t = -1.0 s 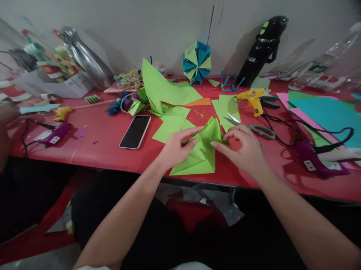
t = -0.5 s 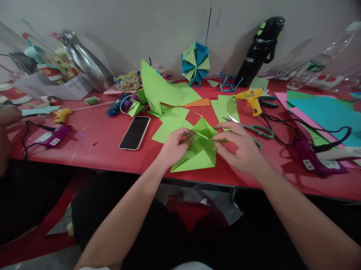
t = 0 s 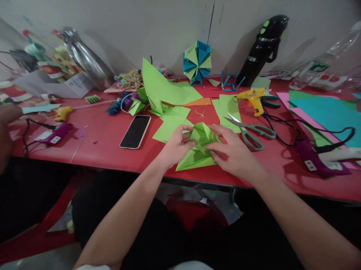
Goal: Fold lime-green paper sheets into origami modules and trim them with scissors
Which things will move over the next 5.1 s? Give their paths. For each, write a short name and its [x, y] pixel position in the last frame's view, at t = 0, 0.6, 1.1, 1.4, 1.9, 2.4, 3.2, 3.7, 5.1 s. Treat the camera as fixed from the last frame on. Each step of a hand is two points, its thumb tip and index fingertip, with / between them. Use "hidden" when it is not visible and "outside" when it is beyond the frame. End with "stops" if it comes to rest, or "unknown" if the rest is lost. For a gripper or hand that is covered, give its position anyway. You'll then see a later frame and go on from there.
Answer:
partly folded lime-green origami paper: [200, 147] [204, 151] [212, 147] [213, 146] [215, 146] [215, 144] [206, 143] [210, 152] [223, 145]
left hand: [199, 141]/[194, 131] [202, 144]/[201, 133] [208, 148]/[205, 134] [208, 151]/[209, 137] [212, 145]/[209, 139] [208, 144]/[209, 137] [198, 139]/[198, 134] [201, 148]/[200, 146] [208, 150]/[214, 149]
right hand: [213, 151]/[205, 151] [207, 147]/[219, 118] [211, 140]/[217, 129] [212, 139]/[219, 131] [211, 139]/[219, 129] [211, 138]/[219, 127] [216, 151]/[216, 123] [216, 146]/[220, 126] [239, 126]/[242, 133]

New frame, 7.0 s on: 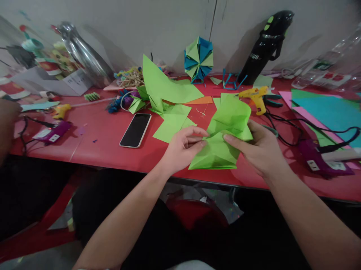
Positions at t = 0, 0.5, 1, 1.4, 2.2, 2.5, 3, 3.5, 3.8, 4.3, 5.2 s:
partly folded lime-green origami paper: [221, 138] [223, 138] [221, 139] [221, 139] [220, 139] [220, 139] [220, 139] [220, 139] [221, 138] [215, 135] [214, 137]
left hand: [208, 143]/[208, 138] [205, 148]/[212, 139] [211, 146]/[210, 141] [210, 146]/[206, 138] [212, 148]/[209, 143] [210, 147]/[208, 142] [211, 148]/[208, 144] [212, 145]/[207, 143] [209, 144]/[206, 142] [203, 141]/[197, 138] [201, 139]/[195, 137]
right hand: [224, 138]/[228, 124] [225, 137]/[229, 124] [225, 138]/[229, 125] [222, 139]/[228, 126] [221, 141]/[228, 126] [221, 141]/[228, 125] [221, 141]/[228, 125] [222, 141]/[229, 124] [226, 136]/[229, 124] [229, 139]/[231, 119] [238, 126]/[235, 125]

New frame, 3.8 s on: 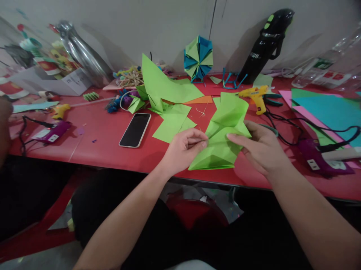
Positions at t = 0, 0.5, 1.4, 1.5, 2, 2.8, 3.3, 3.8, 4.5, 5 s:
partly folded lime-green origami paper: [221, 137] [215, 134] [214, 136] [210, 133] [243, 127] [243, 126] [235, 130] [205, 153] [205, 155] [208, 154]
left hand: [209, 144]/[206, 141] [203, 141]/[197, 138] [201, 139]/[195, 137] [198, 137]/[192, 136] [205, 146]/[213, 145] [206, 150]/[215, 151] [198, 144]/[209, 141] [198, 147]/[194, 140] [197, 149]/[193, 143] [203, 146]/[198, 141]
right hand: [226, 135]/[229, 123] [229, 138]/[231, 119] [238, 126]/[235, 124] [243, 123]/[239, 120] [236, 132]/[234, 122] [239, 124]/[240, 118] [224, 155]/[224, 147] [222, 153]/[219, 145] [220, 161]/[215, 144] [233, 163]/[218, 148]

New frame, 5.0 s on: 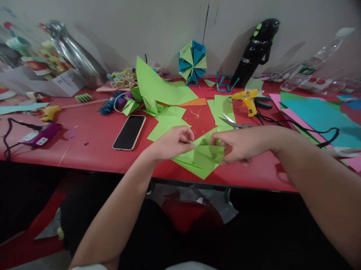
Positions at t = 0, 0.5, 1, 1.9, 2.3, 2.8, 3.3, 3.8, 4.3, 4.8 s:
partly folded lime-green origami paper: [202, 156] [203, 157] [202, 161] [201, 148] [200, 153] stops
left hand: [197, 149]/[192, 144] [197, 150]/[197, 149] [194, 155]/[189, 149] [195, 147]/[190, 143] [195, 147]/[190, 143] [191, 148]/[190, 145] [183, 156]/[186, 154] [185, 157]/[187, 157] [185, 158]/[191, 151] [185, 158]/[189, 137]

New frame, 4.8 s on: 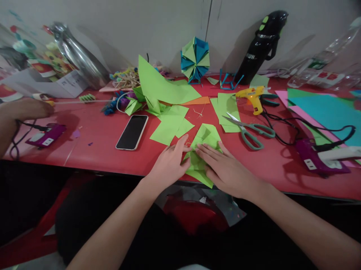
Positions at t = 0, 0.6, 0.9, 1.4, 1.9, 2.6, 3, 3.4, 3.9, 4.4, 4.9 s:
left hand: [188, 158]/[192, 136] [188, 158]/[194, 145] [189, 157]/[195, 153] [188, 158]/[192, 156] [186, 159]/[194, 152] [193, 160]/[197, 153] [194, 162]/[199, 153] stops
right hand: [207, 167]/[195, 150] [205, 167]/[195, 151] [205, 167]/[194, 152] [207, 166]/[195, 151] [206, 167]/[195, 151] [220, 157]/[215, 146] [221, 159]/[215, 144] [215, 161]/[208, 145] [222, 158]/[216, 146] [225, 155]/[219, 147] [224, 145]/[222, 138]

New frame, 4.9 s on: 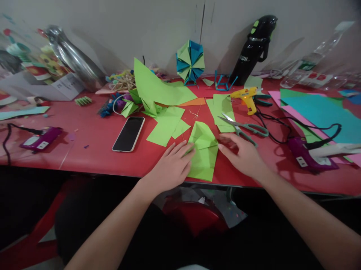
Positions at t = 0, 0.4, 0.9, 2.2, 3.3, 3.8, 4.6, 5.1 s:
partly folded lime-green origami paper: [203, 151] [202, 149] [199, 144] [211, 150] [205, 125] [201, 127] [197, 144] [195, 142]
left hand: [190, 163]/[197, 153] [190, 162]/[196, 153] [187, 144]/[181, 135] [185, 133]/[199, 139] [191, 122]/[189, 112] [190, 121]/[186, 126] [193, 128]/[187, 132] [194, 129]/[186, 134]
right hand: [219, 145]/[217, 138] [209, 145]/[212, 138] [213, 143]/[217, 137] [214, 157]/[207, 154] [212, 130]/[211, 123] [210, 132]/[208, 125] [211, 160]/[199, 146] [207, 160]/[198, 157]

